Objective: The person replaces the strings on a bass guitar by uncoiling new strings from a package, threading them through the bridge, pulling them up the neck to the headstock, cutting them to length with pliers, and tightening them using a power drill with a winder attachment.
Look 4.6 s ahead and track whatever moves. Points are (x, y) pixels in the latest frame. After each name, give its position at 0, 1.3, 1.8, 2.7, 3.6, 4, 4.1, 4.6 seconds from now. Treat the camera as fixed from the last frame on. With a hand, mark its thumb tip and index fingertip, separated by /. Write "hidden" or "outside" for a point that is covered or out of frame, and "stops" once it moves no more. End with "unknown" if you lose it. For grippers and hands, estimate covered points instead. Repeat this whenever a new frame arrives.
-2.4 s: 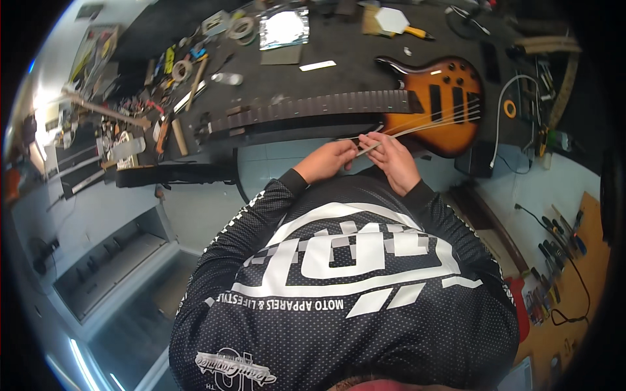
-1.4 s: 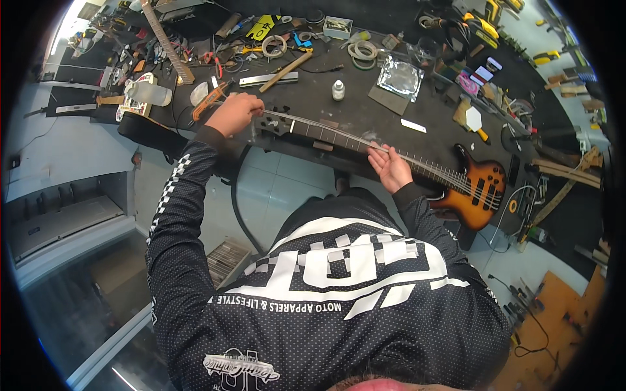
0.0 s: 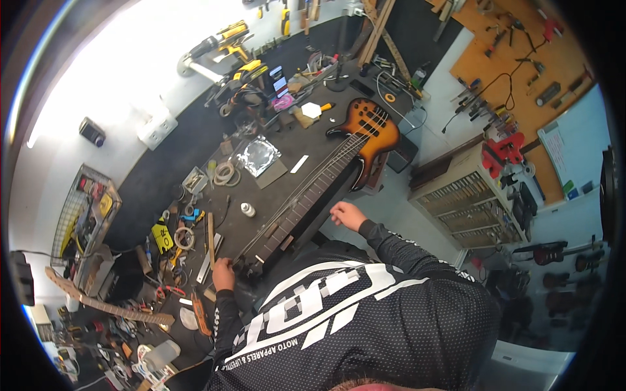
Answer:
yellow and black cordless drill: (227, 42) (227, 42) (227, 42) (241, 36) (346, 116) (389, 156) (391, 176) (373, 177)
yellow-handled pliers: hidden outside (326, 122) (283, 163) (281, 168) stops
bunch of bass strings: (298, 194) (284, 207) stops
thin metal drill bit: hidden hidden hidden hidden (330, 81) (366, 94) (365, 108) hidden
left hand: (231, 265)/(230, 262) (336, 188)/(331, 177) (328, 141)/(319, 141) (281, 174)/(274, 168) (348, 138)/(341, 134) (359, 170)/(332, 155) (360, 188)/(332, 171) (335, 183)/(319, 170)
right hand: (334, 211)/(331, 213) outside (335, 124)/(323, 111) (243, 59)/(240, 61) (345, 82)/(326, 90) (355, 100)/(368, 116) (354, 117)/(368, 135) (355, 126)/(334, 150)

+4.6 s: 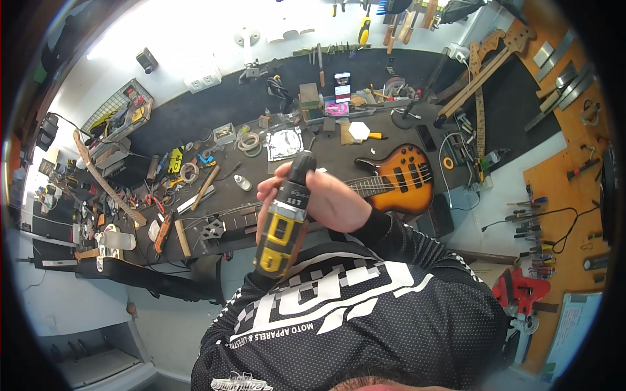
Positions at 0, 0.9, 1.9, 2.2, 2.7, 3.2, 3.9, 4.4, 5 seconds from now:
yellow and black cordless drill: (284, 223) (267, 230) (276, 256) (270, 255) (284, 216) (294, 207) (294, 211) (296, 214) (285, 222)
thin metal drill bit: hidden hidden (294, 176) (301, 174) (348, 108) (354, 54) hidden hidden hidden
small string winder attachment: hidden hidden hidden hidden hidden hidden hidden (336, 75) (296, 155)
left hand: (273, 206)/(274, 187) (271, 224)/(263, 188) (285, 243)/(270, 210) (272, 241)/(261, 214) (298, 222)/(267, 194) (302, 220)/(275, 193) (302, 227)/(278, 199) (305, 229)/(281, 204) (294, 232)/(269, 208)
right hand: (309, 164)/(280, 176) (286, 177)/(255, 185) (280, 179)/(269, 208) (290, 170)/(271, 189) (348, 103)/(343, 110) (358, 51)/(358, 52) (329, 68)/(327, 72) (336, 72)/(334, 74) (301, 165)/(297, 153)

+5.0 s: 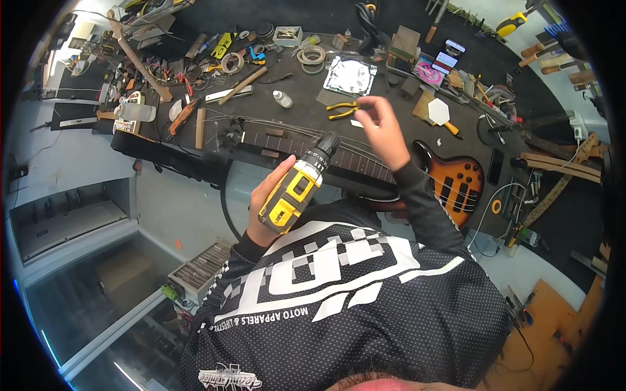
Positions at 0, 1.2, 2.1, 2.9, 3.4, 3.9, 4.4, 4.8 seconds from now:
yellow and black cordless drill: (295, 190) (246, 227) (255, 234) (257, 210) (248, 201) (177, 159) (168, 100) (164, 93)
white plastic stool: hidden (305, 230) (308, 251) (298, 188) (300, 181) stops
small string winder attachment: (356, 105) (326, 217) hidden hidden hidden hidden hidden hidden
left hand: (304, 195)/(289, 159) (255, 231)/(240, 206) (253, 232)/(252, 213) (256, 213)/(254, 195) (245, 206)/(238, 191) (188, 172)/(168, 160) (171, 111)/(168, 95) (167, 101)/(164, 88)
right hand: (356, 119)/(359, 102) (320, 220)/(324, 213) (302, 251)/(309, 242) (297, 196)/(301, 182) (302, 195)/(302, 178) (292, 195)/(294, 186) (331, 215)/(331, 205) (431, 201)/(435, 199)

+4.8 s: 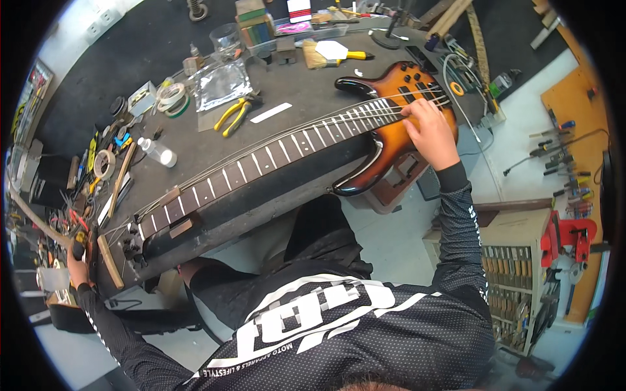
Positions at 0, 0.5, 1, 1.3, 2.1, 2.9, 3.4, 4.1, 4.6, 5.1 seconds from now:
yellow and black cordless drill: (79, 244) (84, 241) (83, 260) stops
single bass string: hidden hidden (229, 164) (204, 174) (119, 178) (108, 226) (128, 234) (128, 235) (111, 263) (110, 290)
left hand: (83, 250)/(74, 237) (82, 256)/(70, 237) (110, 231)/(111, 211) (109, 255)/(106, 245) (128, 209)/(122, 195) (98, 241)/(98, 238) (121, 254)/(120, 252) (120, 255)/(119, 254) (111, 268)/(108, 266) (111, 292)/(106, 294)
right hand: (410, 122)/(412, 115) (405, 115)/(404, 111) (316, 131)/(317, 126) (225, 158)/(224, 154) (116, 175)/(119, 168) (115, 219)/(117, 213) (138, 235)/(140, 232) (137, 234)/(138, 232) (116, 262)/(115, 257) (113, 288)/(112, 283)

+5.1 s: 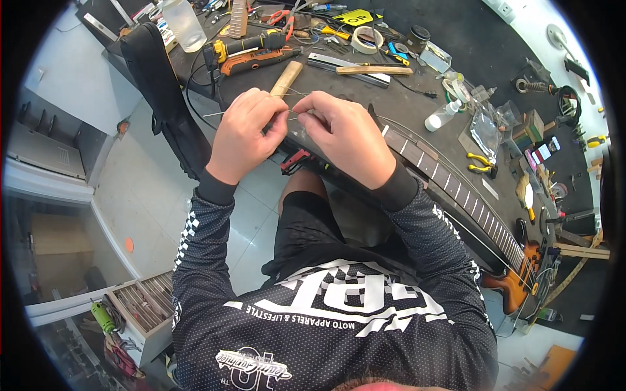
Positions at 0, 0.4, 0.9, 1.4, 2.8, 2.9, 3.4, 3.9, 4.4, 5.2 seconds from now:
yellow-handled pliers: (480, 164) (480, 164) (480, 164) (480, 164) (493, 150) (504, 145) (294, 184) (292, 172) (294, 170) (291, 182)
single bass string: (291, 111) (291, 114) (305, 120) (312, 126) (427, 238) (432, 240) (306, 136) (304, 146) (308, 149) (313, 178)
left hand: (281, 113)/(282, 107) (283, 119)/(282, 113) (299, 113)/(296, 113) (303, 128)/(306, 121) (490, 158)/(478, 142) (495, 159)/(487, 143) (299, 194)/(300, 183) (298, 182)/(299, 173) (304, 179)/(306, 175) (308, 192)/(309, 197)
right hand: (305, 119)/(305, 113) (304, 123)/(303, 120) (319, 125)/(304, 123) (325, 137)/(314, 133) (306, 148)/(300, 140) (306, 147)/(300, 140) (315, 139)/(310, 139) (311, 148)/(306, 145) (313, 153)/(310, 148) (314, 178)/(285, 151)

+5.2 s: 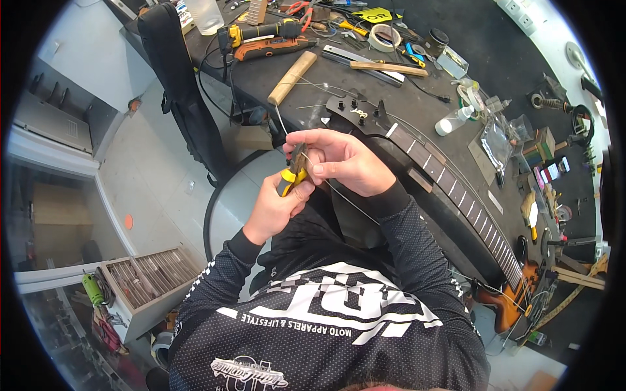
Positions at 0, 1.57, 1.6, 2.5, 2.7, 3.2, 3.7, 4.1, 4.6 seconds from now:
yellow and black cordless drill: (252, 33) (252, 33) (252, 33) (209, 32) (215, 101) (295, 186) (292, 180) (286, 181) (259, 167)
yellow-handled pliers: (293, 171) (342, 72) stops
single bass string: (315, 168) (338, 131) (339, 132) (362, 115) (363, 116) (367, 121) (365, 119) (366, 123) (373, 128)
small string winder attachment: hidden hidden hidden hidden hidden (343, 136) (347, 139) (343, 142) (314, 116)
left hand: (309, 183)/(310, 188) (320, 50)/(332, 32) (308, 43)/(319, 24) (228, 45)/(226, 33) (236, 108)/(244, 95) (304, 196)/(304, 180) (310, 194)/(312, 181) (302, 195)/(306, 179) (278, 183)/(281, 165)
right hand: (316, 169)/(290, 139) (343, 139)/(339, 135) (348, 139)/(345, 135) (369, 118)/(372, 116) (370, 120)/(371, 118) (377, 124)/(376, 122) (377, 124)/(373, 121) (377, 132)/(374, 125) (383, 151)/(384, 132)

